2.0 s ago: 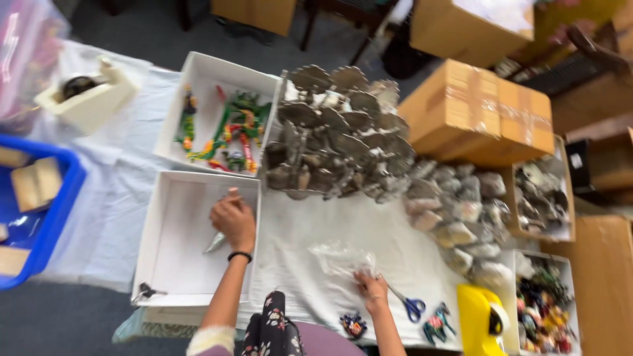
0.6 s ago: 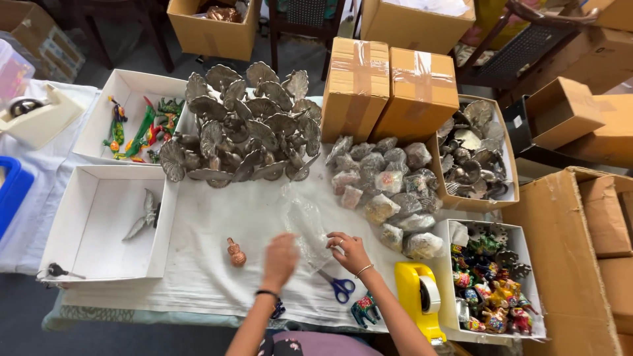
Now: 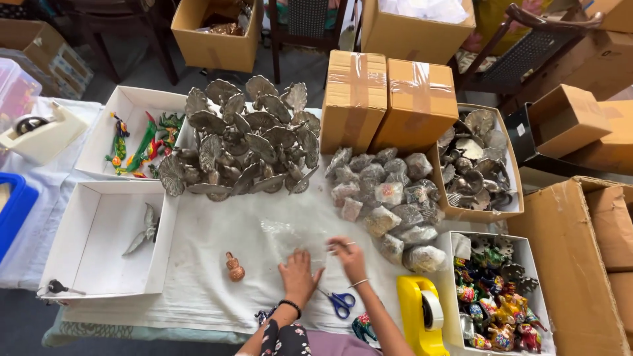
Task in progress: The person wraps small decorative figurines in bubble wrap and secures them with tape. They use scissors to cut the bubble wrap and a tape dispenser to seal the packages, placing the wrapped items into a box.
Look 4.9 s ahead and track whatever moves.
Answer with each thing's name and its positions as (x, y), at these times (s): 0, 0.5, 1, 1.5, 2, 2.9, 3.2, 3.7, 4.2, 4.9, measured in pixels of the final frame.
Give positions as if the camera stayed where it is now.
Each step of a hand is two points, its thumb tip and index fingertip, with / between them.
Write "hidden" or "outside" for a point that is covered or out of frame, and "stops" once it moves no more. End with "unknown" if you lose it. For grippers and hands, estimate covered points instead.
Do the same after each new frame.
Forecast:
clear bubble wrap sheet: (297, 242) (291, 239) (303, 239) (308, 245) (307, 257) (312, 250) (301, 252) (295, 252) stops
left hand: (321, 267)/(304, 247) (240, 223)/(218, 218) (304, 243)/(304, 224) (296, 251)/(303, 233) (295, 238)/(296, 235) (307, 233)/(306, 223) (325, 255)/(336, 244) (327, 245)/(338, 231) (332, 225)/(345, 211) (327, 241)/(325, 219)
right hand: (335, 246)/(331, 239) (317, 261)/(319, 239) (326, 272)/(322, 250) (305, 275)/(301, 257) (310, 281)/(297, 262) (309, 279)/(300, 264) (309, 281)/(304, 269) (306, 285)/(302, 275) (306, 288)/(302, 278) (305, 291)/(299, 279)

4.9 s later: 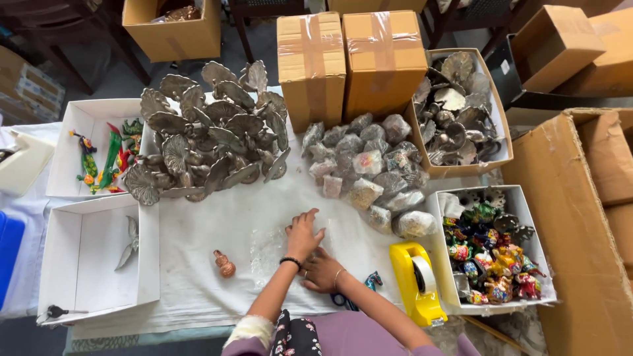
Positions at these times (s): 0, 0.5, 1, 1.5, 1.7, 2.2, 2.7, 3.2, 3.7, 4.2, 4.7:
small copper figurine: (225, 264) (225, 264) (225, 264) (225, 264) (221, 284) (308, 229) (304, 233) (308, 239) (305, 245) stops
clear bubble wrap sheet: (287, 249) (285, 250) (316, 243) (297, 247) (291, 237) (287, 240) (291, 236) (301, 240) (283, 244) (295, 234) (296, 230)
left hand: (322, 233)/(317, 211) (336, 223)/(324, 205) (367, 112)/(367, 107) (280, 257)/(269, 241) (254, 256)/(241, 245) (316, 238)/(303, 227) (314, 241)/(300, 234) (310, 241)/(304, 233) (283, 256)/(292, 246) (303, 277)/(288, 250) (299, 264)/(285, 251)
right hand: (304, 285)/(298, 273) (301, 278)/(288, 262) (306, 285)/(293, 270) (323, 258)/(318, 233) (327, 255)/(324, 230) (327, 255)/(325, 229) (326, 255)/(327, 228) (337, 236)/(345, 233) (312, 231)/(301, 232) (313, 255)/(314, 244) (326, 240)/(331, 220)

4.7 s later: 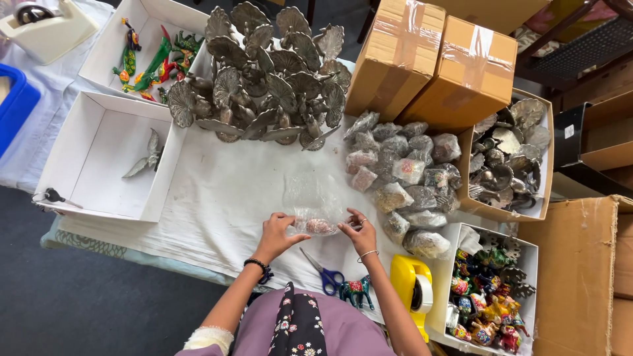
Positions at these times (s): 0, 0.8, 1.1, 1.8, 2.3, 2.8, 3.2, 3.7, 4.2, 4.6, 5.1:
small copper figurine: (318, 226) (317, 228) (316, 229) (316, 238) (322, 239) (325, 240) (317, 244) (323, 233) (319, 247) (317, 249) (312, 251)
clear bubble wrap sheet: (314, 206) (312, 209) (312, 208) (313, 212) (314, 212) (315, 214) (315, 216) (317, 214) (320, 231) stops
left hand: (308, 240)/(297, 222) (301, 219)/(300, 220) (307, 221)/(302, 222) (307, 235)/(302, 234) (316, 237)/(314, 230) (319, 251)/(320, 235) (309, 252)/(312, 235) (302, 242)/(290, 231) (287, 249)/(287, 245) (293, 247)/(291, 224) (304, 220)/(297, 211)
right hand: (339, 226)/(350, 208) (338, 213)/(343, 212) (321, 230)/(334, 204) (324, 231)/(327, 234) (328, 231)/(336, 217) (338, 234)/(348, 222) (328, 253)/(324, 236) (336, 231)/(344, 217) (350, 251)/(349, 239) (337, 262)/(334, 253) (317, 267)/(312, 250)

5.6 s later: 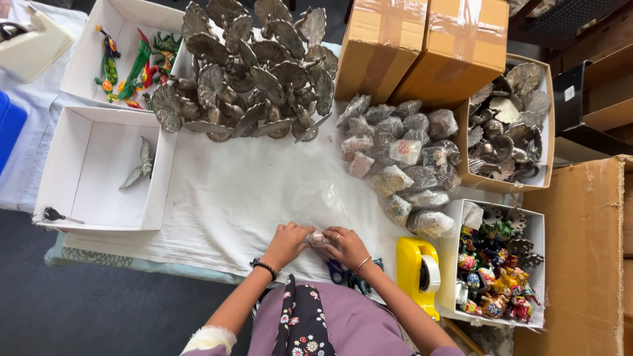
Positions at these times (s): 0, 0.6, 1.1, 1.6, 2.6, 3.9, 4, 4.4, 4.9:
small copper figurine: (316, 238) (311, 225) (311, 188) (334, 175) (326, 206) hidden hidden hidden hidden
clear bubble wrap sheet: (319, 218) (320, 212) (308, 185) (335, 175) (330, 203) stops
left hand: (309, 247)/(314, 229) (303, 218)/(297, 217) (326, 214)/(319, 190) (324, 184)/(323, 162) (329, 215)/(330, 217) (321, 217)/(320, 208) stops
right hand: (327, 248)/(324, 232) (315, 247)/(321, 217) (321, 175)/(321, 166) (361, 225)/(355, 220) (341, 206)/(336, 211) (335, 207)/(336, 210) (335, 206)/(334, 207) (333, 206)/(331, 207) (334, 204)/(327, 205)

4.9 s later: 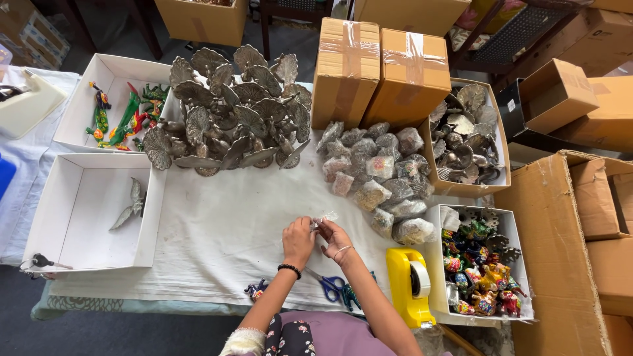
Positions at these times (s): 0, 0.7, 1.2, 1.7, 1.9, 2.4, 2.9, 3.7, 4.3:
left hand: (315, 232)/(310, 223) (310, 232)/(311, 231) (307, 232)/(309, 224) (306, 227)/(303, 221) (306, 229)/(305, 229) (318, 232)/(317, 232) (319, 220)/(316, 220) (314, 217)/(314, 217) (314, 217)/(315, 219)
right hand: (324, 218)/(317, 220) (322, 211)/(322, 215) (321, 213)/(322, 216) (320, 216)/(320, 218) (323, 216)/(323, 219) (366, 241)/(362, 237) (423, 307)/(428, 303) (431, 322)/(442, 327) (433, 329)/(447, 338)

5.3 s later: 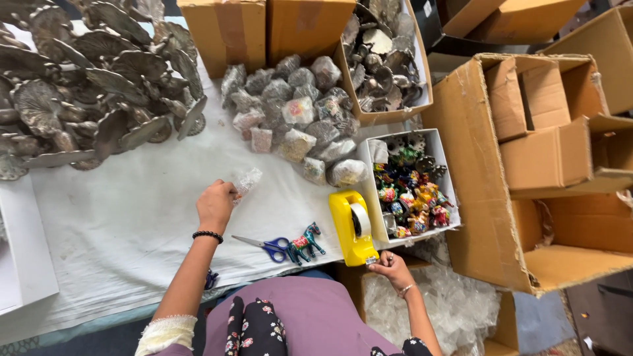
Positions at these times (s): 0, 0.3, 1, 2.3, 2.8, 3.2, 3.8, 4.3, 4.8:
clear bubble wrap sheet: (246, 183) (248, 183) (247, 182) (244, 184) (242, 185) (239, 185) (237, 181) stops
teal painted horse figurine: (304, 243) (304, 243) (304, 243) (304, 243) (304, 243) (304, 243) (308, 239) (269, 257) (276, 262)
blue-handled scissors: (268, 246) (268, 246) (268, 246) (268, 246) (268, 246) (268, 246) (268, 246) (244, 246) (242, 249)
left hand: (233, 192)/(234, 193) (239, 197)/(236, 196) (234, 197)/(235, 190) (238, 199)/(235, 183) (239, 199)/(232, 178) (237, 195)/(229, 180) (232, 192)/(223, 178) (228, 189)/(219, 177) (225, 188)/(222, 182)
right hand: (372, 265)/(385, 265) (374, 267)/(384, 268) (257, 186)/(269, 169) (240, 185)/(252, 169) (242, 188)/(250, 170) (243, 195)/(245, 170) (297, 250)/(302, 231) (259, 266)/(268, 243) (246, 185)/(245, 160)

